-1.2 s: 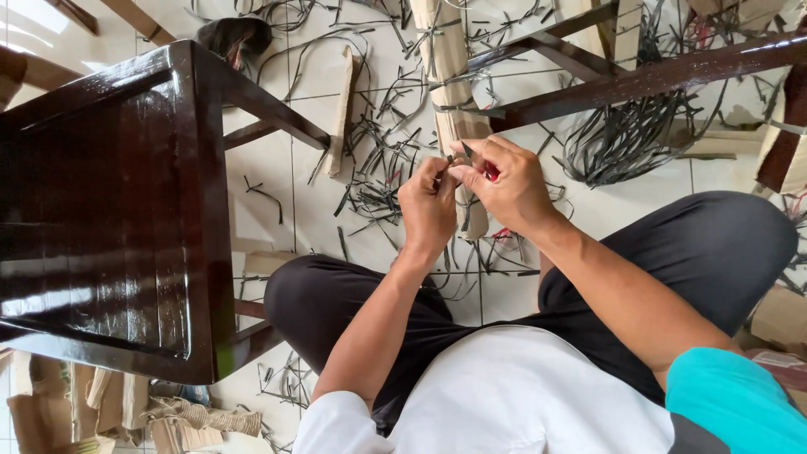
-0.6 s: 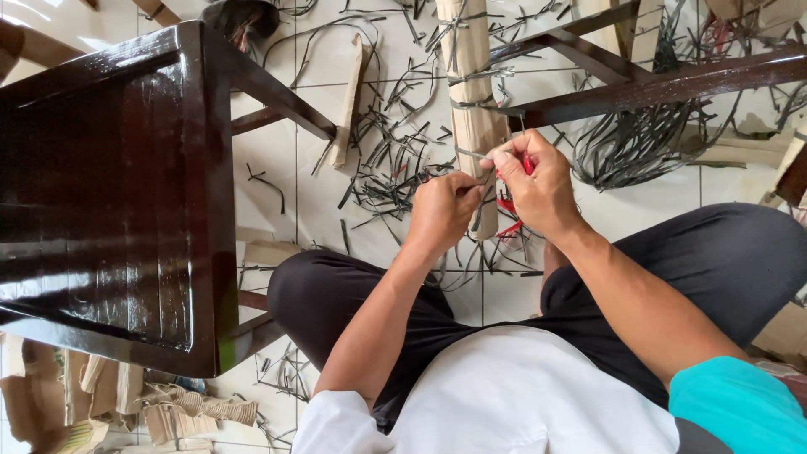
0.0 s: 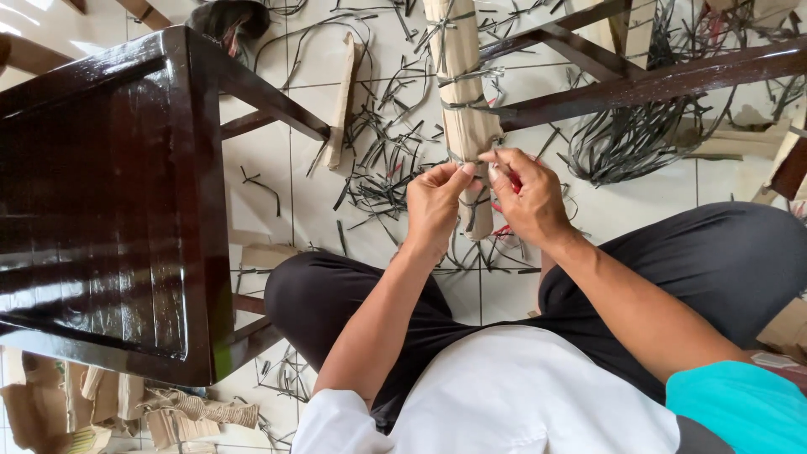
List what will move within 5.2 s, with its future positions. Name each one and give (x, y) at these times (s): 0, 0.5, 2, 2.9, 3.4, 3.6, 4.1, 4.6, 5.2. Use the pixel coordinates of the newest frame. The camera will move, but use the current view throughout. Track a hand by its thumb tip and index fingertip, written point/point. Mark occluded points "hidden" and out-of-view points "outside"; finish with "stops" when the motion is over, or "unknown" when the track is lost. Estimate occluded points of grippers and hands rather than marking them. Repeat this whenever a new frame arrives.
red-handled cutter knife: (511, 177) (512, 179) (536, 150) (516, 179) (504, 196) (504, 194) (511, 180) (515, 166) (501, 195)
grey plastic tying string: (477, 165) (470, 170) (473, 158) (461, 172) (457, 170) (457, 168) (468, 167) (471, 161) (456, 168)
left hand: (478, 165)/(479, 166) (463, 173)/(458, 166) (444, 174)/(444, 180) (471, 181)/(468, 179) (455, 175)/(456, 170) (452, 175)/(454, 168) (462, 182)/(448, 155) (444, 173)/(444, 177) (445, 175)/(443, 181)
right hand: (496, 170)/(484, 160) (492, 174)/(478, 169) (504, 149)/(510, 166) (471, 192)/(477, 200) (478, 198)/(473, 189) (479, 195)/(474, 186) (475, 172)/(476, 167) (505, 154)/(505, 157) (495, 204)/(513, 208)

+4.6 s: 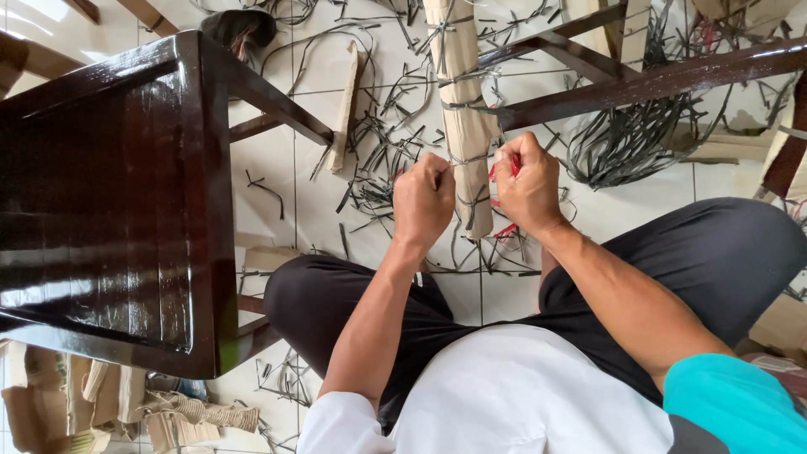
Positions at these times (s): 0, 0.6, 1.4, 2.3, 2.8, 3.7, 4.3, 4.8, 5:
red-handled cutter knife: (514, 164) (500, 192) (508, 169) (511, 192) (566, 168) (541, 164) (520, 184) (531, 180) (524, 167)
grey plastic tying string: (472, 159) (457, 166) (473, 176) (474, 161) (558, 123) (545, 130) (512, 151) (528, 147) (528, 128)
left hand: (445, 171)/(445, 175) (446, 172)/(444, 179) (471, 185)/(476, 156) (438, 140)/(436, 139) (464, 143)/(435, 126) (286, 149)/(301, 152) (435, 143)/(432, 134) (422, 147)/(424, 156) (397, 141)/(400, 146)
right hand: (504, 152)/(504, 156) (494, 201)/(512, 205) (480, 169)/(480, 186) (491, 193)/(495, 203) (542, 162)/(537, 159) (514, 152)/(504, 156) (501, 174)/(491, 173) (506, 167)/(493, 169) (498, 155)/(484, 154)

